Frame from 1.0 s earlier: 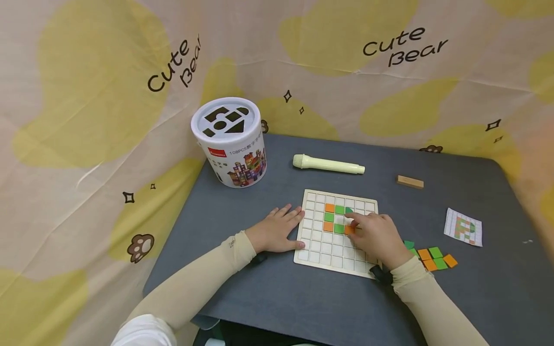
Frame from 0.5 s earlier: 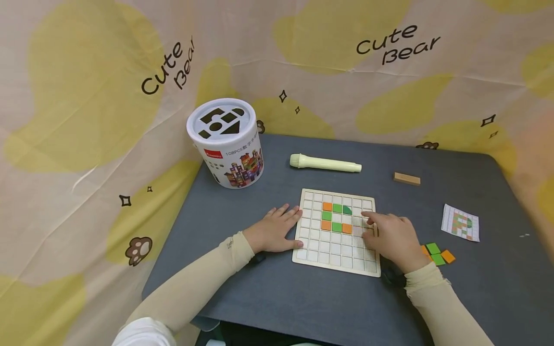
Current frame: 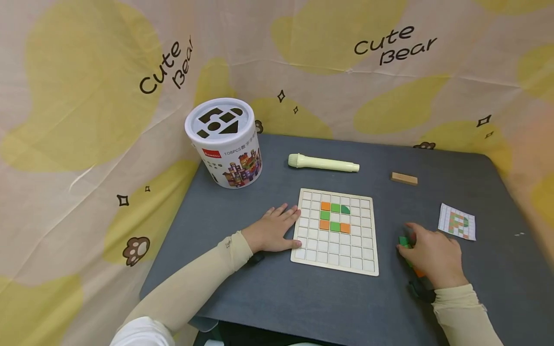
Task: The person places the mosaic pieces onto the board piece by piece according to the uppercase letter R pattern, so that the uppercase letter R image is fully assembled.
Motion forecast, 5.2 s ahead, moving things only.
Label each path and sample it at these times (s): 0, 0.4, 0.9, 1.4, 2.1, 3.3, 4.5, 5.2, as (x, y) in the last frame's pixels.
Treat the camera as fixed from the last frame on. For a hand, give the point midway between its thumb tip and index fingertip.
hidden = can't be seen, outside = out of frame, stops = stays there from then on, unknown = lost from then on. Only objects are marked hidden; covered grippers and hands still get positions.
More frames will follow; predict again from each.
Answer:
dark green quarter-circle tile: (403, 240) (403, 240) (371, 231) (356, 229) stops
light green square tile: (430, 247) (430, 247) (430, 247) (430, 247) (430, 247) (429, 242) (356, 218) (355, 219)
right hand: (399, 238) (399, 237) (368, 229) (351, 227) (357, 226) (430, 238) (350, 217) (348, 216)

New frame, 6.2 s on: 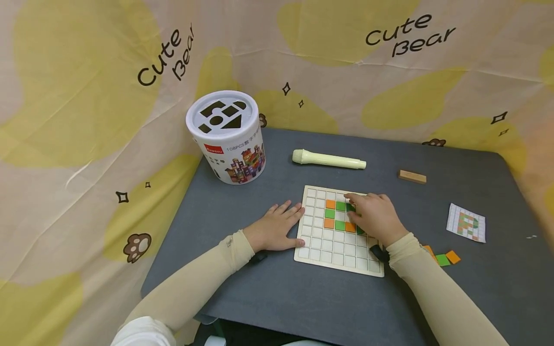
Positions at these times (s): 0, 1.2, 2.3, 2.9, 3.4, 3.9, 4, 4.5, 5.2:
right hand: (345, 206) (344, 203) (345, 208) (347, 206) (354, 206) (358, 208) (357, 208) (359, 208) (425, 233)

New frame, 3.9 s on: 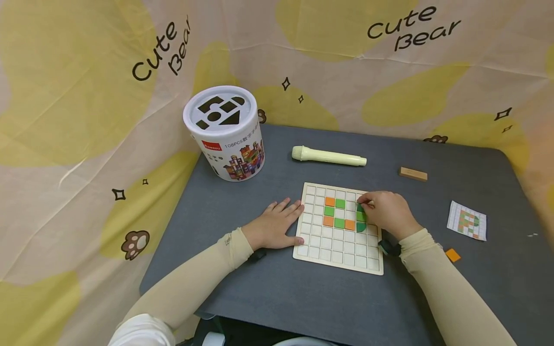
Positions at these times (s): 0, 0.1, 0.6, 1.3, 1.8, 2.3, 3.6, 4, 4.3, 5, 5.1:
orange square tile: (453, 255) (453, 255) (453, 255) (453, 255) (453, 255) (453, 254) (351, 205) stops
right hand: (357, 206) (357, 206) (358, 205) (426, 231) (449, 254) (452, 255) (349, 205) (347, 206) (357, 210) (425, 247) (428, 251)

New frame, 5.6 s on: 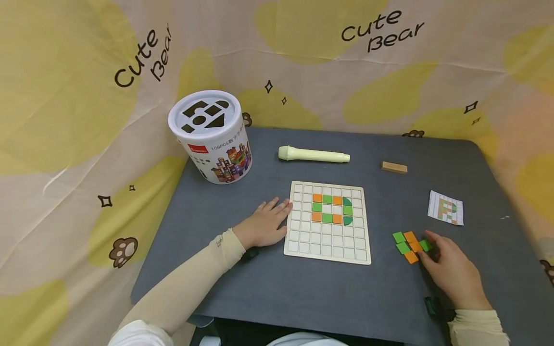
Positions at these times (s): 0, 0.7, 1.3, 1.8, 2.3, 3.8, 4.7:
light green square tile: (425, 245) (401, 231) (321, 224) (316, 227) stops
orange square tile: (411, 258) (411, 258) (411, 258) (411, 258) (411, 258) (414, 255) (329, 228)
right hand: (420, 245) (402, 231) (319, 223) (312, 225) (319, 226) (411, 250) (323, 229)

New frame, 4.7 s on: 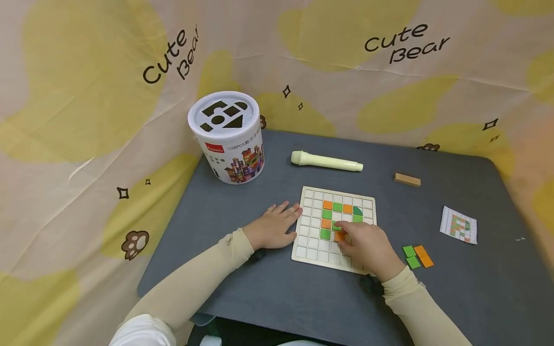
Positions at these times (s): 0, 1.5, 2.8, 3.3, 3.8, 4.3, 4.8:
orange square tile: (427, 261) hidden (426, 259) (416, 223) (349, 221) (324, 241) (325, 243)
right hand: (333, 236) (417, 240) (426, 259) (418, 223) (347, 220) (319, 240) (320, 243)

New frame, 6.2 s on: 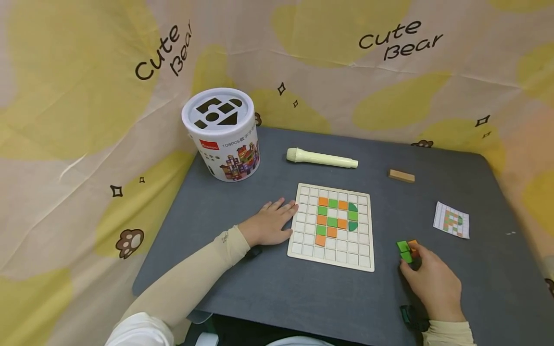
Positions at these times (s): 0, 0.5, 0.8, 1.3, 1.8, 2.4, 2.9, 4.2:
light green square tile: (406, 257) (345, 252) (319, 252) stops
light green square tile: (403, 246) (403, 246) (403, 246) (403, 246) (403, 247) (403, 249) (373, 245) (342, 245)
right hand: (404, 255) (342, 251) (315, 252) (315, 252) (384, 240) (397, 243) (372, 240) (360, 233)

